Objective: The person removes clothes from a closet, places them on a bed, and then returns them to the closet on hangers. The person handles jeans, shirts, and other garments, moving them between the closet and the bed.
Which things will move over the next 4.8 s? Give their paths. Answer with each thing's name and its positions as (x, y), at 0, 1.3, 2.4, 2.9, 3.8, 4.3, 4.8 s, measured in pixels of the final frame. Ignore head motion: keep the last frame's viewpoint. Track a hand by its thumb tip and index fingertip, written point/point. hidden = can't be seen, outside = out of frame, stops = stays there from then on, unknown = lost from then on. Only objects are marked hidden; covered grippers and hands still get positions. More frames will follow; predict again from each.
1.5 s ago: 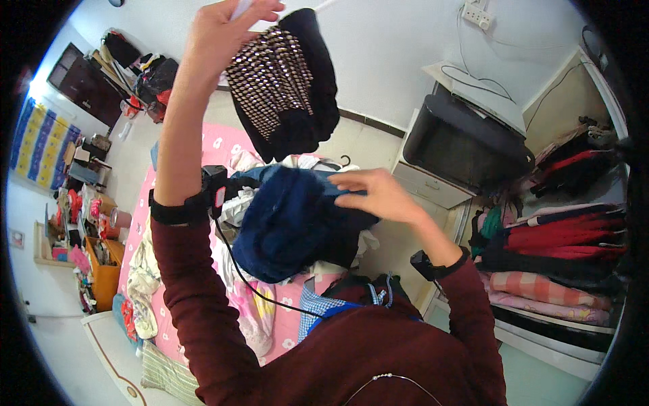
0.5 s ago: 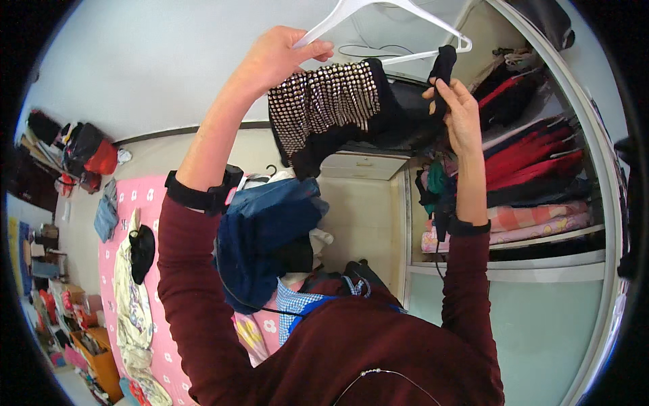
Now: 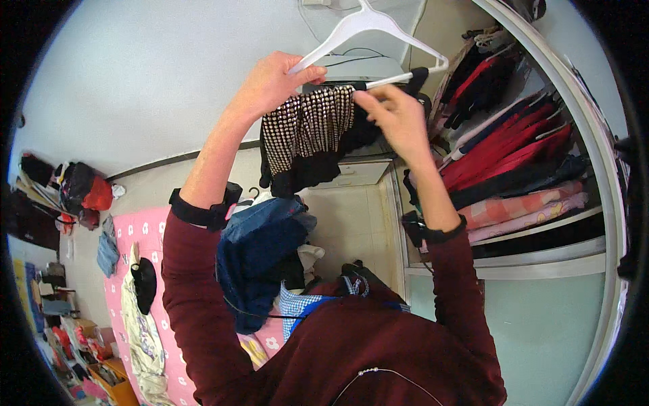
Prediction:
black studded garment on white hanger: (322, 130) (456, 120) (503, 92) (493, 82) stops
long black garment on black hanger: (489, 89) (489, 89) (489, 89) (489, 89) (496, 109) (493, 106) (484, 95)
left hand: (319, 72)/(313, 82) (445, 119)/(442, 118) (468, 125)/(470, 121) (470, 132)/(472, 130) (476, 155)/(479, 154) (475, 163)/(478, 163) (471, 160)/(474, 159)
right hand: (364, 96)/(373, 101) (450, 103)/(452, 100) (542, 82)/(541, 88) (513, 67)/(511, 58) (539, 100)/(534, 93) (531, 94)/(526, 87) (508, 74)/(510, 71)

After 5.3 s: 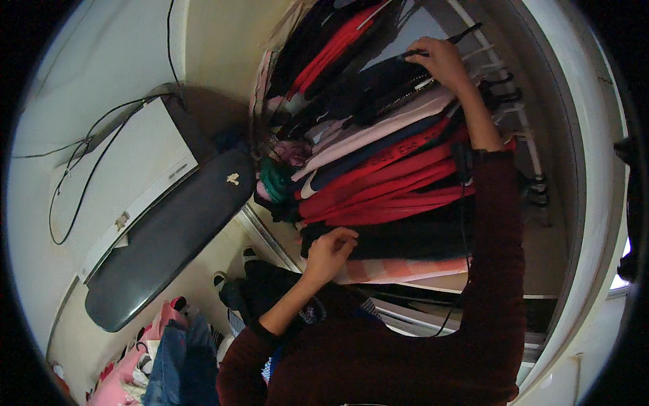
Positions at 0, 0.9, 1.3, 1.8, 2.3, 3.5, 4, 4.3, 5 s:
short black garment on black hanger: (345, 59) (350, 57) (335, 50) (338, 65) (372, 82) (367, 90) hidden hidden hidden
red fringed scarf on white hanger: (333, 49) (333, 49) (333, 49) (333, 49) (333, 49) (346, 57) (361, 83) (371, 91) (369, 96)
left hand: (351, 242)/(353, 234) (329, 237)/(332, 228) (330, 220)/(333, 210) (344, 98)/(326, 68) (366, 148)/(370, 127) (371, 149)/(372, 133) (359, 127)/(350, 97) (368, 149)/(375, 124) (368, 165)/(376, 144)
right hand: (407, 58)/(409, 49) (365, 13)/(374, 16) (369, 8)/(382, 2) (388, 26)/(394, 23) (425, 69)/(423, 60) (398, 30)/(392, 26) (435, 63)/(434, 57) (446, 75)/(443, 67) (442, 72)/(436, 66)

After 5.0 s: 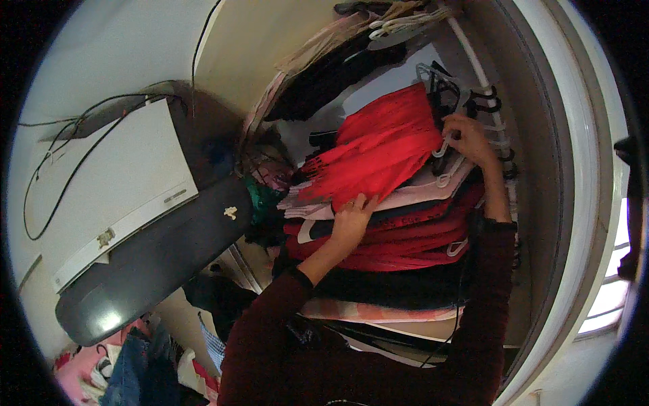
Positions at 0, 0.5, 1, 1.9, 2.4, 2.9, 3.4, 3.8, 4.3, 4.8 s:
red fringed scarf on white hanger: (377, 147) (362, 145) (364, 158) (369, 159) (372, 151) (393, 140) (385, 122) stops
black garment on translucent hanger: (340, 81) (340, 81) (340, 81) (340, 81) (340, 81) (340, 81) (340, 81) (351, 84) (368, 118) (367, 115)
left hand: (362, 214)/(374, 195) (355, 210)/(364, 193) (375, 235)/(383, 217) (376, 240)/(385, 223) (367, 241)/(378, 218) (371, 197)/(365, 162) (344, 203)/(352, 187) (338, 202)/(346, 188) (360, 212)/(352, 198) (359, 190)/(352, 176)
right hand: (452, 138)/(448, 131) (424, 111)/(421, 91) (437, 164)/(424, 158) (442, 115)/(435, 96) (451, 95)/(444, 84) (384, 162)/(377, 151) (403, 52)/(397, 34) (420, 74)/(415, 66) (443, 123)/(448, 116) (453, 128)/(457, 119)

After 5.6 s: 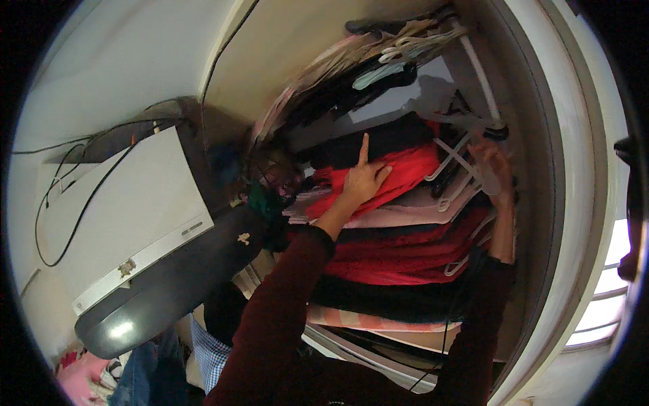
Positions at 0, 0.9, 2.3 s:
black garment on translucent hanger: (375, 140) (388, 145) (380, 146)
left hand: (387, 170)/(384, 162) (395, 235)/(400, 209) (371, 228)/(377, 198)
right hand: (480, 156)/(483, 153) (474, 171)/(472, 173) (413, 68)/(411, 54)

